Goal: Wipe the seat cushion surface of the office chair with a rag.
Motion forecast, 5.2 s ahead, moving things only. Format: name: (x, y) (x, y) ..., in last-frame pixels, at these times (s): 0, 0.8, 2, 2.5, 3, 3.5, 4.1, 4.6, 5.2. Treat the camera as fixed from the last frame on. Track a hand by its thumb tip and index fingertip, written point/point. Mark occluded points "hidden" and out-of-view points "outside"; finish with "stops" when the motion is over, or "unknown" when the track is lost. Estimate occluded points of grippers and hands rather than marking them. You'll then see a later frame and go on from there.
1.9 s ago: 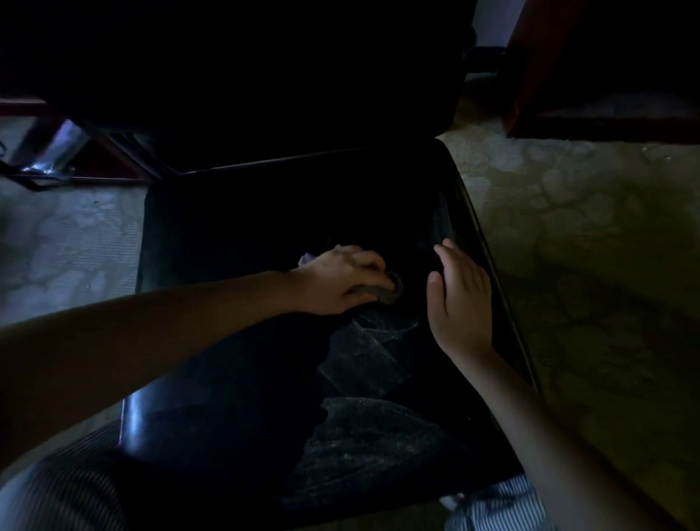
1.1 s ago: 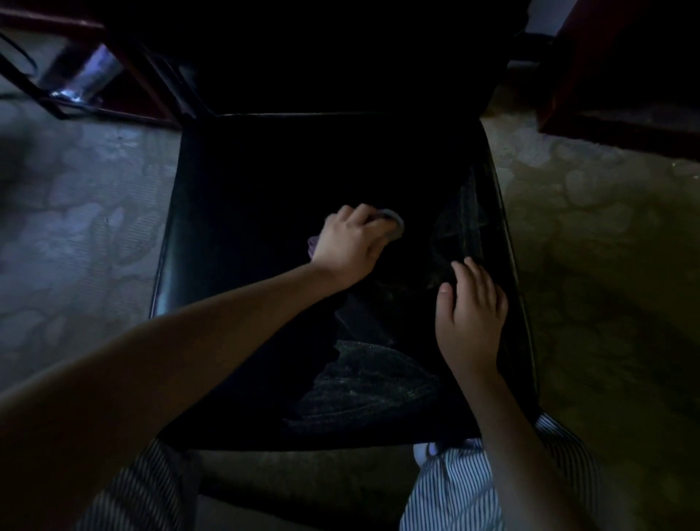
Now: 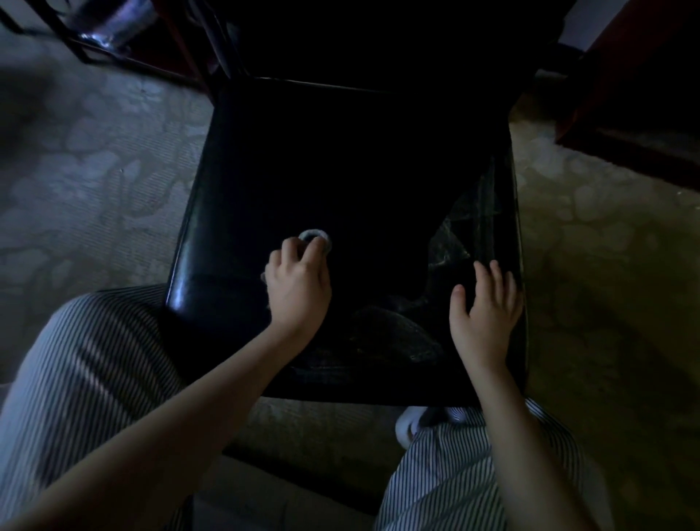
small grey-purple rag: (313, 240) (268, 289) (307, 304) (163, 232) (236, 325) (212, 345) (171, 285) (194, 250) (255, 236)
black leather office chair: (355, 203) (355, 207) (353, 209) (350, 208) (346, 208) (347, 200) (365, 207) (379, 209) (395, 205)
left hand: (317, 263)/(319, 245) (270, 314)/(268, 292) (302, 327)/(314, 304) (168, 244)/(170, 231) (237, 349)/(242, 325) (214, 357)/(208, 338) (173, 298)/(164, 279) (200, 266)/(200, 253) (257, 257)/(259, 243)
right hand: (460, 288)/(477, 263) (480, 293)/(513, 274) (369, 353)/(426, 328) (297, 355)/(355, 303) (292, 354)/(350, 304) (334, 447)/(326, 340) (222, 374)/(249, 304) (294, 342)/(331, 280) (341, 344)/(379, 279)

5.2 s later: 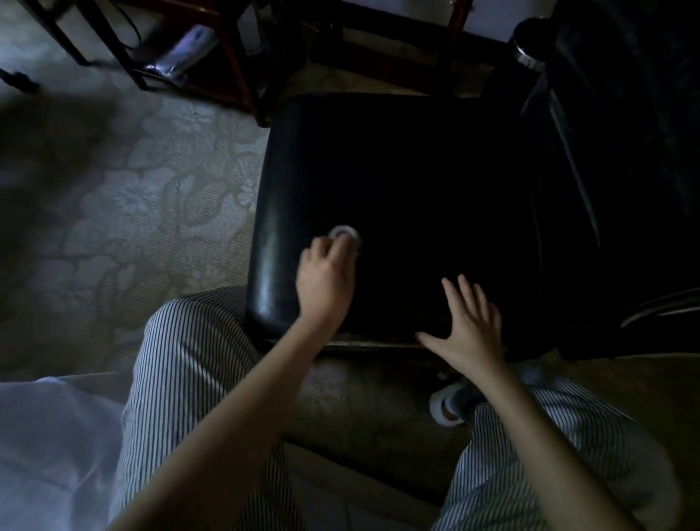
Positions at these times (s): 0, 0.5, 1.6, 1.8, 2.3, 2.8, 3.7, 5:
small grey-purple rag: (345, 235) (336, 231) (442, 257) (429, 262) (453, 288) (510, 176) (453, 225) (461, 176)
black leather office chair: (465, 208) (468, 211) (484, 214) (481, 220) (488, 221) (502, 225) (500, 179) (502, 139)
left hand: (348, 253)/(346, 241) (344, 245)/(339, 238) (499, 290)/(509, 287) (474, 310)/(487, 309) (448, 290)/(451, 285) (512, 183)/(518, 172) (517, 229)/(519, 226) (525, 198)/(528, 191)
right hand: (417, 328)/(449, 272) (425, 330)/(461, 279) (459, 340)/(526, 307) (458, 343)/(524, 308) (494, 331)/(527, 305) (488, 297)/(527, 266) (490, 252)/(539, 218) (487, 231)/(525, 202)

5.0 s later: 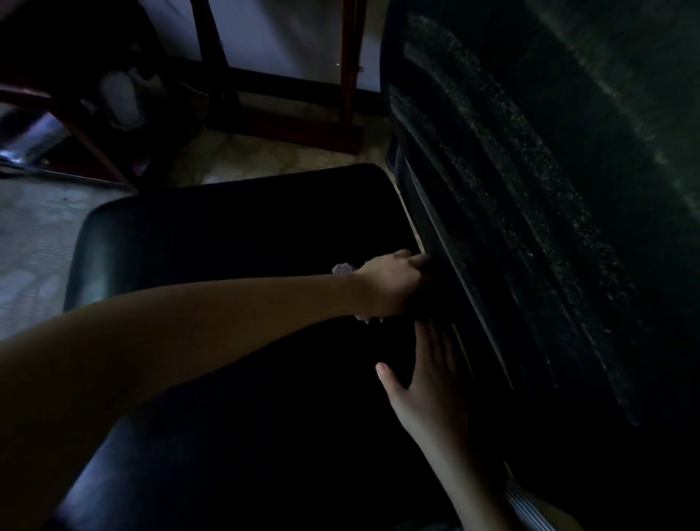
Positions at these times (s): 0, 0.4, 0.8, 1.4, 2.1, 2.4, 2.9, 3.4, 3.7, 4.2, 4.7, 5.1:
small grey-purple rag: (347, 270) (344, 245) (373, 317) (375, 368) (373, 439) (426, 409) (359, 435) (360, 439) (290, 476) (302, 479) (251, 517) outside
black leather office chair: (377, 230) (391, 302) (401, 275) (409, 293) (410, 307) (409, 313) (402, 320) (399, 320) (398, 325) (394, 342) (395, 339) (385, 357)
left hand: (425, 292)/(429, 279) (405, 232)/(411, 224) (446, 329)/(447, 317) (454, 365)/(462, 344) (461, 493)/(475, 482) (499, 469)/(534, 468) (410, 517)/outside (416, 518)/(452, 523) outside outside outside outside
right hand: (379, 354)/(422, 305) (376, 377)/(422, 323) (393, 462)/(468, 400) outside/(483, 453) outside/(518, 484) outside/(534, 480) outside/(474, 454) outside/(480, 445) outside/(480, 452) outside/(458, 464) outside/(450, 472) outside/(399, 508)

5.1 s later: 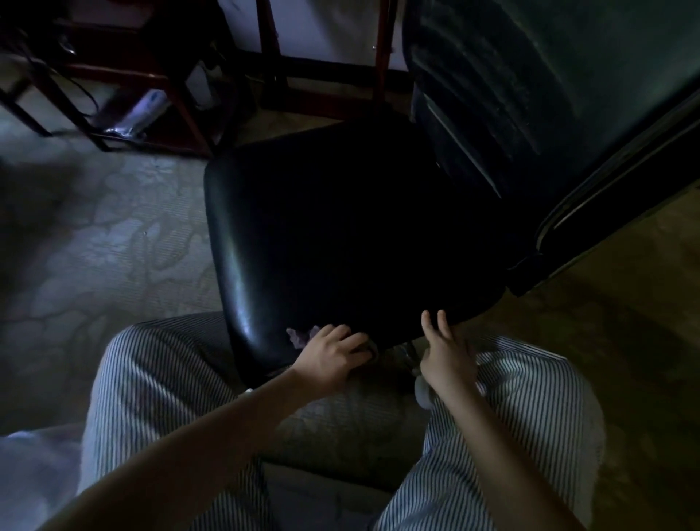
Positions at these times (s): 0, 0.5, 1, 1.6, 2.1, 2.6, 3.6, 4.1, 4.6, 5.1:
small grey-purple rag: (302, 337) (227, 346) (314, 330) (210, 336) (279, 324) (239, 301) (278, 298) (189, 238) (281, 321) (307, 293)
black leather office chair: (421, 214) (408, 211) (396, 216) (382, 222) (365, 228) (360, 232) (356, 237) (350, 232) (352, 235) (359, 237)
left hand: (352, 376)/(370, 359) (238, 356)/(230, 345) (330, 353)/(322, 328) (219, 349)/(204, 333) (297, 339)/(280, 317) (249, 313)/(237, 297) (282, 315)/(279, 293) (196, 254)/(190, 234) (296, 334)/(277, 317) (309, 309)/(313, 288)
right hand: (427, 347)/(429, 304) (365, 376)/(356, 325) (367, 354)/(358, 316) (338, 351)/(336, 314) (320, 344)/(306, 306) (338, 331)/(344, 291) (323, 317)/(318, 283) (310, 318)/(313, 286) (315, 313)/(309, 283) (324, 320)/(317, 289)

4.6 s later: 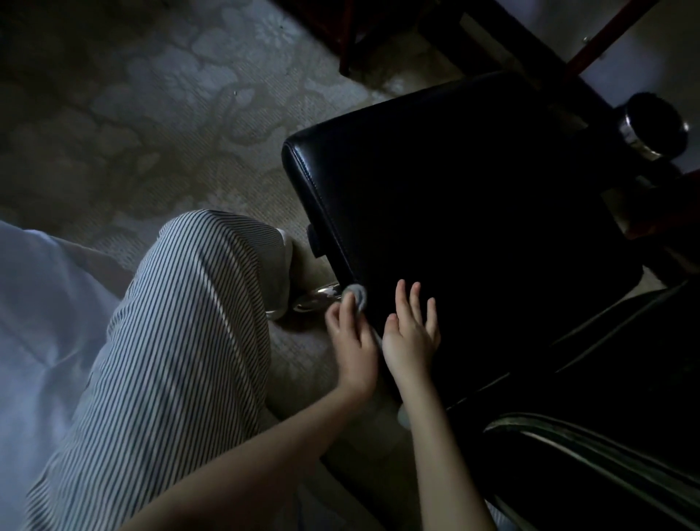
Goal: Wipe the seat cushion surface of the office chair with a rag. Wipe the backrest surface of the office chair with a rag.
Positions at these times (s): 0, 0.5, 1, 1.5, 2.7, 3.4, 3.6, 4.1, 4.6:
small grey-purple rag: (353, 296) (402, 291) (355, 221) (397, 274) hidden hidden hidden hidden hidden
black leather office chair: (487, 263) (493, 270) (498, 270) (514, 280) outside hidden hidden hidden outside
left hand: (361, 318)/(351, 289) (396, 309)/(410, 289) (348, 238)/(356, 219) (388, 291)/(400, 275) unknown
right hand: (394, 312)/(404, 277) (399, 325)/(410, 289) (384, 345)/(425, 298) (421, 369)/(444, 316) unknown

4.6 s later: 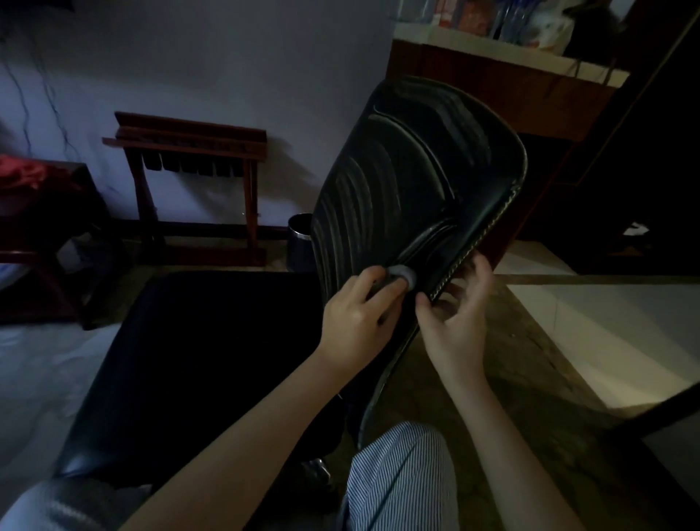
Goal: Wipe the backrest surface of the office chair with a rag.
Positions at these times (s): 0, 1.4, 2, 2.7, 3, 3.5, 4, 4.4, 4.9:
small grey-purple rag: (398, 279) (319, 369) (325, 351) (284, 376) (279, 392) (266, 406) (342, 320) (310, 405) (332, 336)
black leather office chair: (323, 301) (324, 325) (321, 319) (304, 351) (300, 358) (302, 372) (320, 409) (297, 375) (320, 413)
left hand: (398, 295)/(401, 278) (329, 373)/(322, 355) (332, 359)/(322, 339) (286, 381)/(277, 362) (282, 397)/(275, 377) (264, 406)/(258, 390) (339, 334)/(346, 318) (308, 414)/(318, 403) (330, 352)/(331, 334)
right hand: (415, 295)/(466, 248) (385, 341)/(433, 298) (371, 363)/(405, 326) (331, 393)/(378, 343) (330, 394)/(379, 342) (332, 397)/(375, 349) (344, 372)/(388, 329) (346, 372)/(386, 336) (348, 371)/(391, 330)

